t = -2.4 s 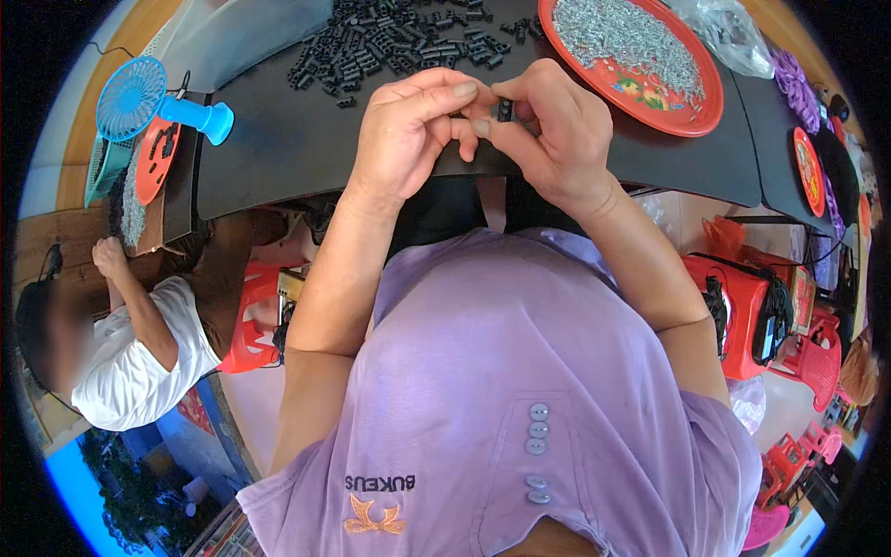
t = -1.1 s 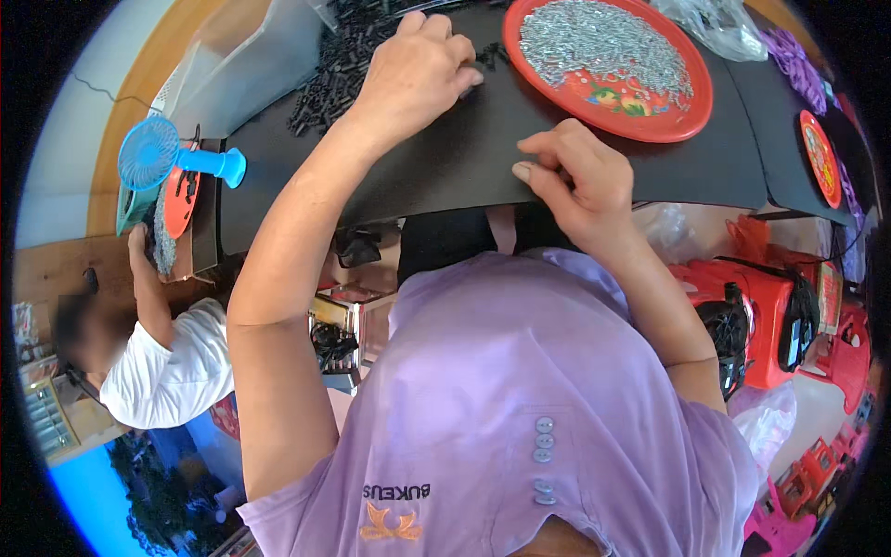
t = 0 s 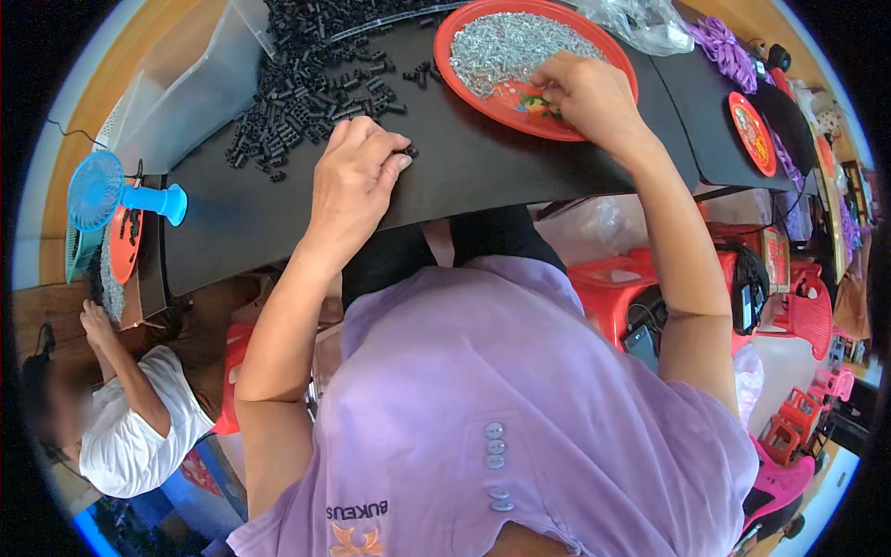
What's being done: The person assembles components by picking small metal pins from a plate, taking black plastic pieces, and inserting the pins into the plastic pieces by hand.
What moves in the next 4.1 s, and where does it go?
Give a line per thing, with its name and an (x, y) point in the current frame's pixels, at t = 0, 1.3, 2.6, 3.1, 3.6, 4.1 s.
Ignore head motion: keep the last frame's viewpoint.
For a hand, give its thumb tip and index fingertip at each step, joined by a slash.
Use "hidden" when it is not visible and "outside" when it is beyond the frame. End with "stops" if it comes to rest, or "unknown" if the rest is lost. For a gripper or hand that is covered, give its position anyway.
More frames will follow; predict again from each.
left hand: (402, 158)/(400, 144) (392, 158)/(400, 147) (395, 157)/(389, 146) (392, 156)/(388, 148) (388, 155)/(378, 145) (386, 157)/(379, 150)
right hand: (549, 89)/(543, 82) (517, 84)/(514, 80) (527, 87)/(521, 80) stops

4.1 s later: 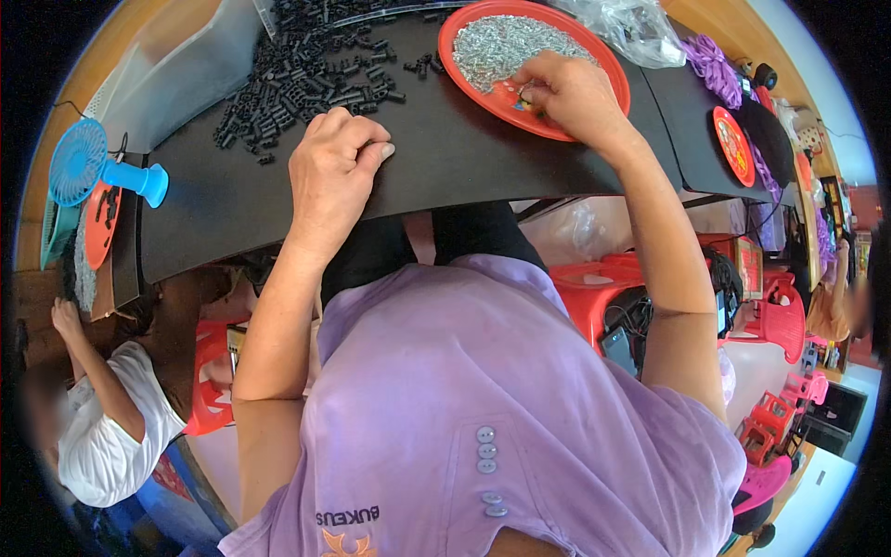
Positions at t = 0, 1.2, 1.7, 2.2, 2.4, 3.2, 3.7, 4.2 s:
small metal pin: hidden (431, 131) (431, 132) (389, 127) (387, 130) hidden hidden hidden
left hand: (381, 145)/(374, 138) (380, 147)/(387, 130) (384, 134)/(387, 122) (381, 141)/(382, 108) (378, 139)/(376, 107) (381, 144)/(375, 109) (389, 151)/(380, 113) (393, 151)/(388, 142)
right hand: (529, 90)/(523, 79) (439, 138)/(437, 126) (439, 135)/(436, 125) (401, 123)/(396, 119) (398, 127)/(393, 121) (396, 137)/(393, 123) (394, 139)/(392, 126) (398, 108)/(395, 101)

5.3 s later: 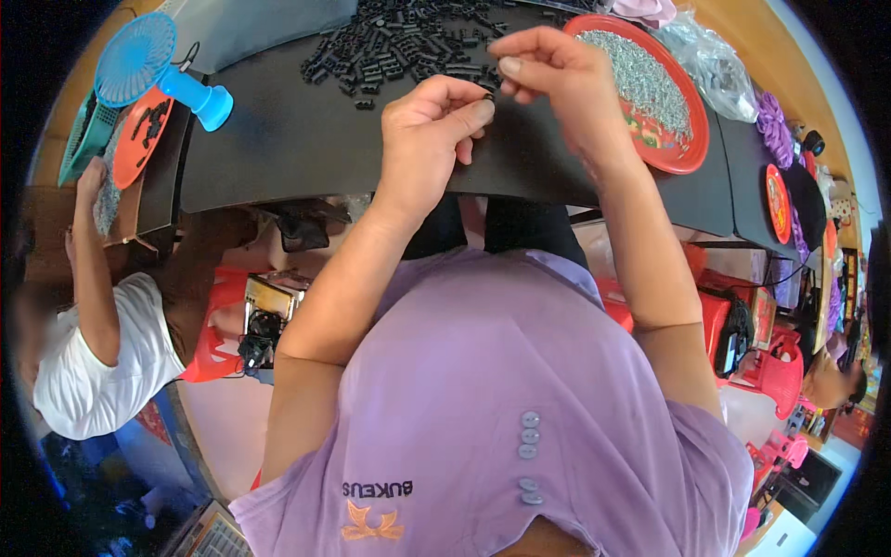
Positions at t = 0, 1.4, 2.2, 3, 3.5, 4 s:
right hand: (503, 62)/(494, 53) (494, 100)/(490, 87) (475, 126)/(491, 85) (506, 105)/(495, 95) (494, 109)/(487, 94) (473, 129)/(484, 89)

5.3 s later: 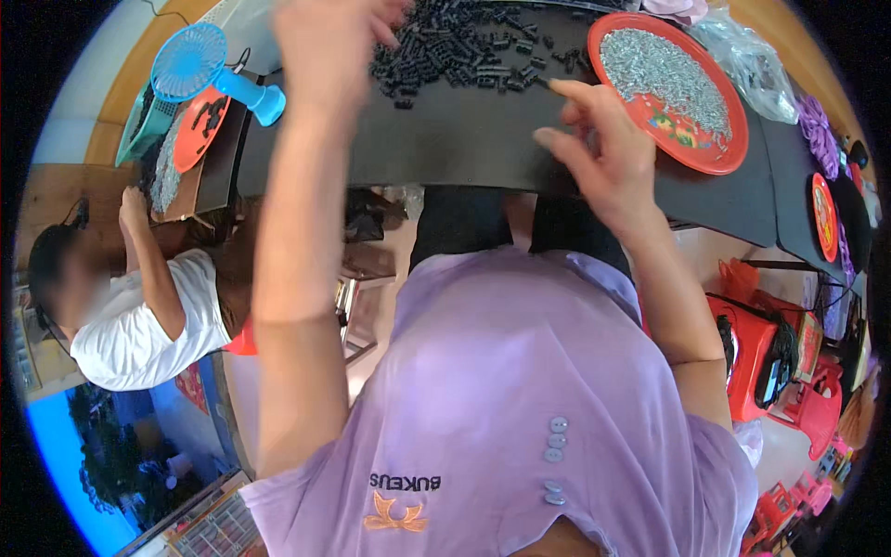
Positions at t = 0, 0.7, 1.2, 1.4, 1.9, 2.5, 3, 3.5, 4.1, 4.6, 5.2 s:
black plastic piece: (404, 104) (404, 103) (458, 117) (457, 116) (510, 106) (553, 105) (544, 104) (547, 110) (557, 121) (558, 123) (483, 66)
small metal pin: hidden hidden hidden hidden (643, 90) (564, 101) (550, 102) hidden hidden hidden hidden
left hand: outside (387, 112)/(380, 108) (435, 123)/(430, 116) (439, 124)/(433, 116) (494, 116)/(492, 109) (544, 111)/(549, 101) (543, 112)/(543, 102) (553, 120)/(552, 108) (555, 134)/(553, 125) (563, 135)/(560, 128) (484, 73)/(494, 67)
right hand: (538, 138)/(551, 87) (579, 164)/(586, 147) (637, 94)/(635, 84) (633, 95)/(631, 86) (650, 84)/(650, 82) (575, 98)/(570, 87) (561, 101)/(553, 79) (560, 111)/(556, 89) (612, 102)/(606, 87) (518, 67)/(519, 54) (491, 145)/(486, 132)

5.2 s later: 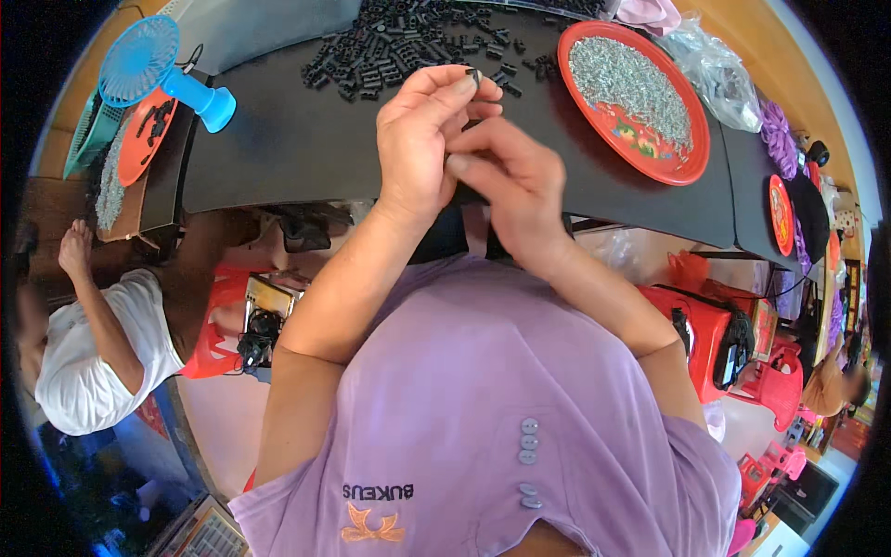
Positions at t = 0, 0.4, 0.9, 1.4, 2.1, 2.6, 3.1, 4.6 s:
black plastic piece: (473, 77) (468, 78) (482, 86) (504, 102) (506, 105) (509, 114) stops
left hand: (462, 81)/(473, 75) (455, 82)/(468, 77) (473, 88)/(478, 84) (493, 105)/(499, 99) (502, 113)/(497, 82) (507, 123)/(504, 92) (502, 125)/(499, 95) (501, 120)/(491, 95)
right hand: (465, 159)/(460, 144) (444, 171)/(449, 156) (449, 175)/(452, 158) (519, 89)/(513, 86) (520, 97)/(514, 93) (524, 110)/(518, 105) (525, 114)/(516, 110) (523, 97)/(514, 89)

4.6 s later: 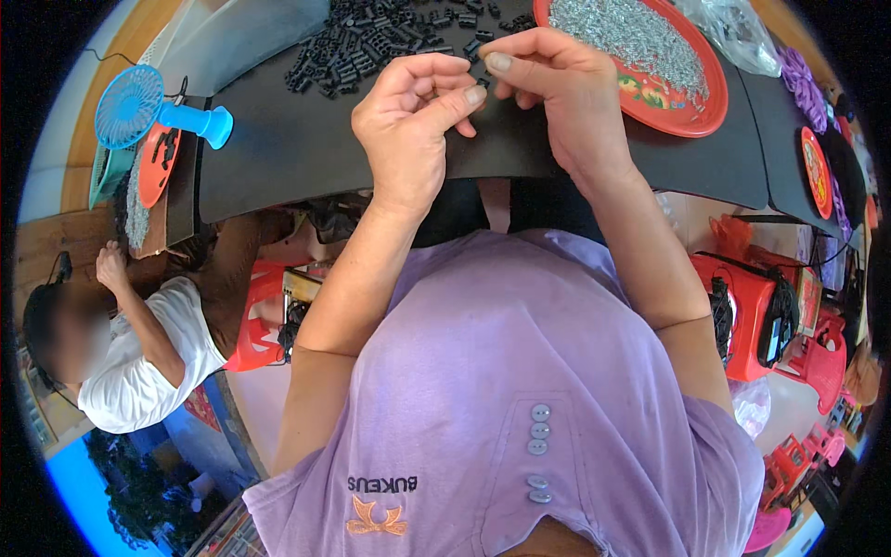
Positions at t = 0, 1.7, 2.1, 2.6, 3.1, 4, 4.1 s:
left hand: (476, 87)/(462, 64) (464, 89)/(446, 67) (448, 85)/(433, 62) (462, 82)/(470, 83) (465, 89)/(469, 90) (481, 101)/(474, 100) (482, 100)/(472, 99)
right hand: (495, 60)/(485, 53) (484, 82)/(485, 79) (463, 107)/(474, 71) (474, 96)/(481, 61) (473, 74)/(475, 68) (482, 80)/(487, 73) (482, 83)/(486, 74)

